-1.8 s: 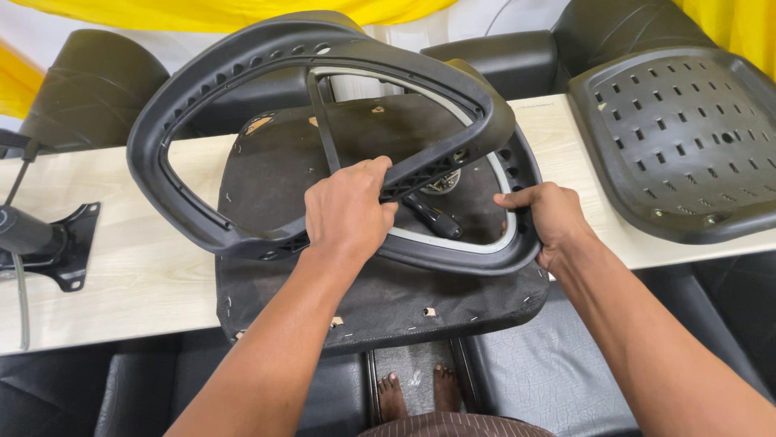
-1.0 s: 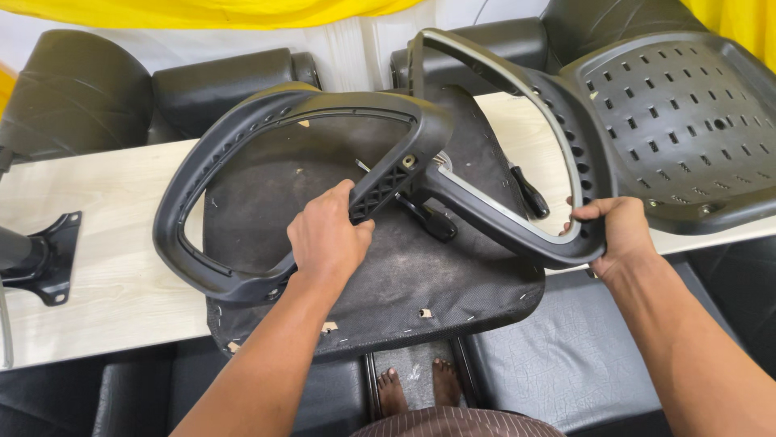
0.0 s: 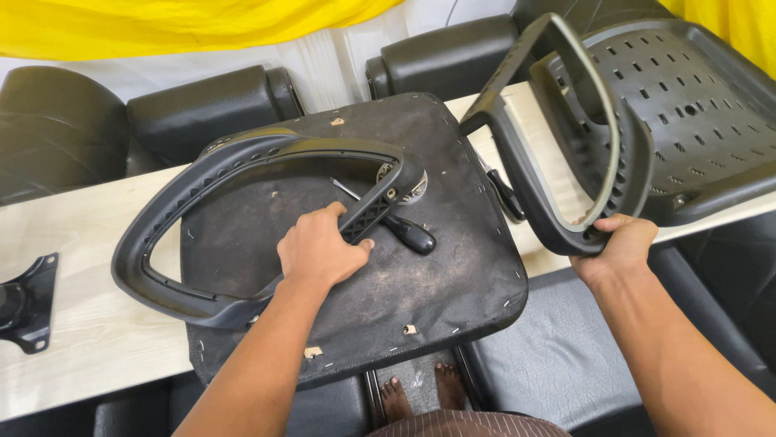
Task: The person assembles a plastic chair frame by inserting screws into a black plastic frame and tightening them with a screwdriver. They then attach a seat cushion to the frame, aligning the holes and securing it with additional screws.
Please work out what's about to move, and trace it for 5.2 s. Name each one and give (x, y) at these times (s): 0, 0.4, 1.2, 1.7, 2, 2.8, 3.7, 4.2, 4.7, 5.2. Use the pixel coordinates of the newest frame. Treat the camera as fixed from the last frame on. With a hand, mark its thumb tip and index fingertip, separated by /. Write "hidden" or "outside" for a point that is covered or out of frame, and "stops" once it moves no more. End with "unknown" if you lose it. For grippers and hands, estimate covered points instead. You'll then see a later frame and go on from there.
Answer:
black plastic loop armrest: (264, 226) (264, 219) (261, 218) (263, 220) (260, 225) (239, 261) (230, 317) (234, 352) (224, 364) (258, 377)
black loop armrest with grey trim: (561, 140) (629, 115) (646, 95) (656, 96) (569, 149) stops
left hand: (368, 246)/(344, 216) (386, 207)/(353, 191) (388, 213)/(356, 212) (387, 222)/(365, 220) (385, 230)/(370, 226) (375, 229)/(362, 207) (267, 215)/(260, 222) (194, 241)/(190, 250) (120, 298)/(129, 311) (88, 405)/(119, 406)
right hand: (606, 217)/(593, 205) (636, 187)/(635, 180) (612, 156)/(627, 159) (599, 167)/(607, 170) (575, 167)/(574, 169) (488, 208)/(495, 210) (380, 335)/(376, 322) (337, 408)/(332, 344) (326, 351)/(317, 326) (343, 330)/(327, 321)

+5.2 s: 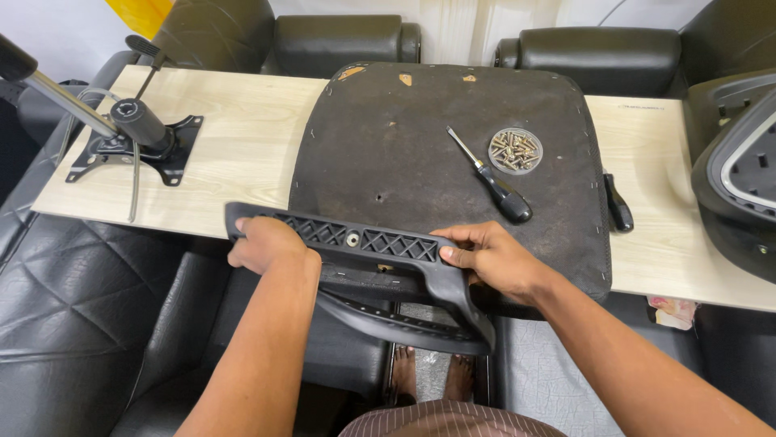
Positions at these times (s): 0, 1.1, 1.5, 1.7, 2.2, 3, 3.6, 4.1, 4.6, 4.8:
black plastic loop armrest: (358, 261) (388, 275) (387, 276) (388, 277) (386, 279) (385, 275) (385, 278) (391, 280) (392, 274) (392, 273)
left hand: (239, 223)/(248, 240) (285, 250)/(310, 274) (286, 248)/(310, 276) (286, 250)/(307, 280) (295, 254)/(309, 275) (336, 256)/(322, 280) (343, 259)/(327, 284) (411, 276)/(389, 262) (442, 288)/(432, 246) (443, 289)/(433, 248)
right hand: (441, 251)/(425, 241) (453, 295)/(468, 250) (450, 292)/(460, 249) (451, 292)/(461, 250) (450, 291)/(459, 251) (449, 289)/(456, 250) (452, 285)/(461, 250) (496, 269)/(479, 252) (484, 273)/(476, 253) (484, 271)/(475, 255)

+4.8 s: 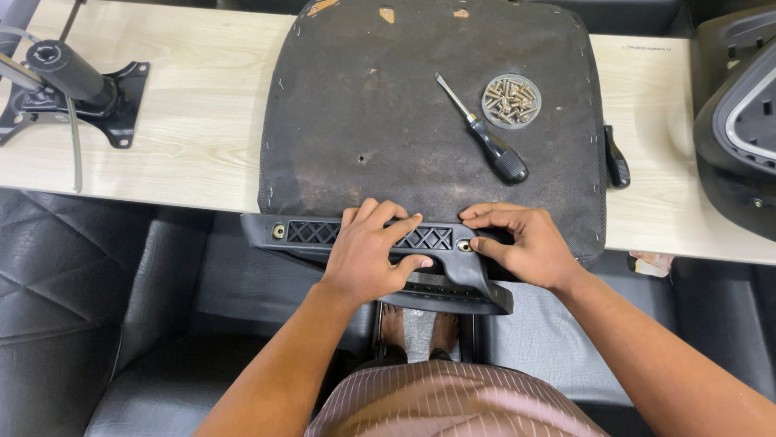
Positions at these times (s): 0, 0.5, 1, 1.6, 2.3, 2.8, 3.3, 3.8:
small metal screw: hidden hidden hidden hidden hidden (523, 94) (529, 100) (539, 106)
left hand: (429, 265)/(419, 220) (421, 223)/(419, 223) stops
right hand: (473, 244)/(464, 226) (473, 245)/(463, 226) (534, 140)/(530, 132) (517, 113)/(511, 102) (506, 109)/(506, 102) (529, 84)/(529, 85) (529, 104)/(532, 98) (541, 111)/(542, 104)

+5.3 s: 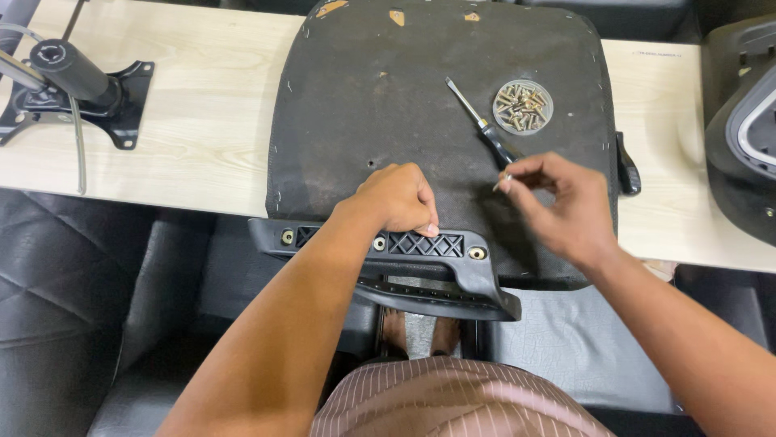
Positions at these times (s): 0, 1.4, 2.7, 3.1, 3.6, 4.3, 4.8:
black-handled screwdriver: (487, 132) (487, 132) (487, 132) (487, 132) (495, 133) (575, 150) (535, 218)
small metal screw: (502, 183) (477, 256) (473, 258) (473, 255) (477, 250) stops
left hand: (429, 233)/(434, 223) (431, 236)/(436, 225) (427, 235)/(439, 230) (468, 254)/(477, 233) (466, 246)/(471, 229) (476, 272)/(471, 233) (477, 272)/(471, 235)
right hand: (507, 185)/(510, 173) (483, 270)/(482, 260) (481, 272)/(481, 265) (480, 266)/(482, 261) (506, 191)/(530, 157) (612, 130)/(624, 107) (564, 216)/(565, 174)

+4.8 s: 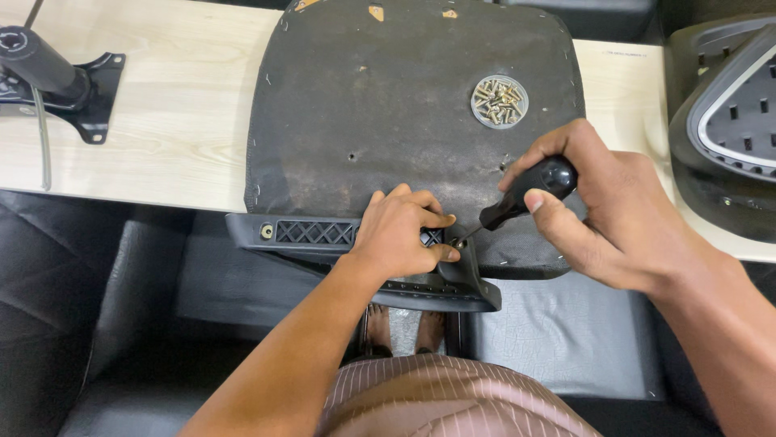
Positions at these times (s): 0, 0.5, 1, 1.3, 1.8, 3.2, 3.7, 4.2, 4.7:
black-handled screwdriver: (512, 203) (505, 211) (494, 209) (491, 201) (499, 198) (485, 202) (483, 198) (485, 199) (485, 205)
left hand: (456, 262)/(450, 226) (460, 259)/(451, 225) (460, 258)/(450, 224) (458, 258)/(450, 226) (456, 250)/(451, 227) stops
right hand: (539, 201)/(539, 160) (511, 209)/(528, 183) (496, 226)/(503, 173) (484, 206)/(506, 169) (540, 215)/(510, 183) (485, 209)/(495, 169) (489, 199)/(491, 154) (519, 210)/(490, 186) (486, 219)/(496, 185)

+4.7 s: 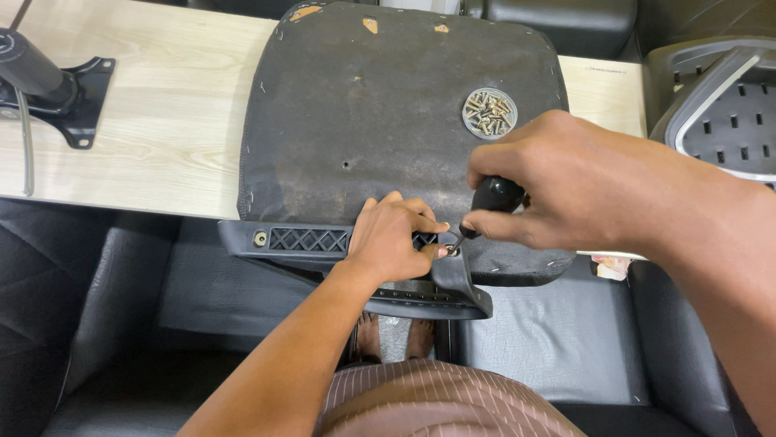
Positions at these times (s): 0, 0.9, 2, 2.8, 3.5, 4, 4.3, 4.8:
left hand: (445, 256)/(444, 234) (444, 256)/(453, 248) (445, 254)/(449, 241) (442, 256)/(448, 240) (442, 255)/(449, 241) stops
right hand: (483, 226)/(492, 193) (514, 231)/(481, 217) (465, 236)/(477, 191) (474, 219)/(491, 180) (471, 219)/(492, 179) (485, 209)/(521, 192) (482, 207)/(519, 193) (510, 229)/(475, 202)

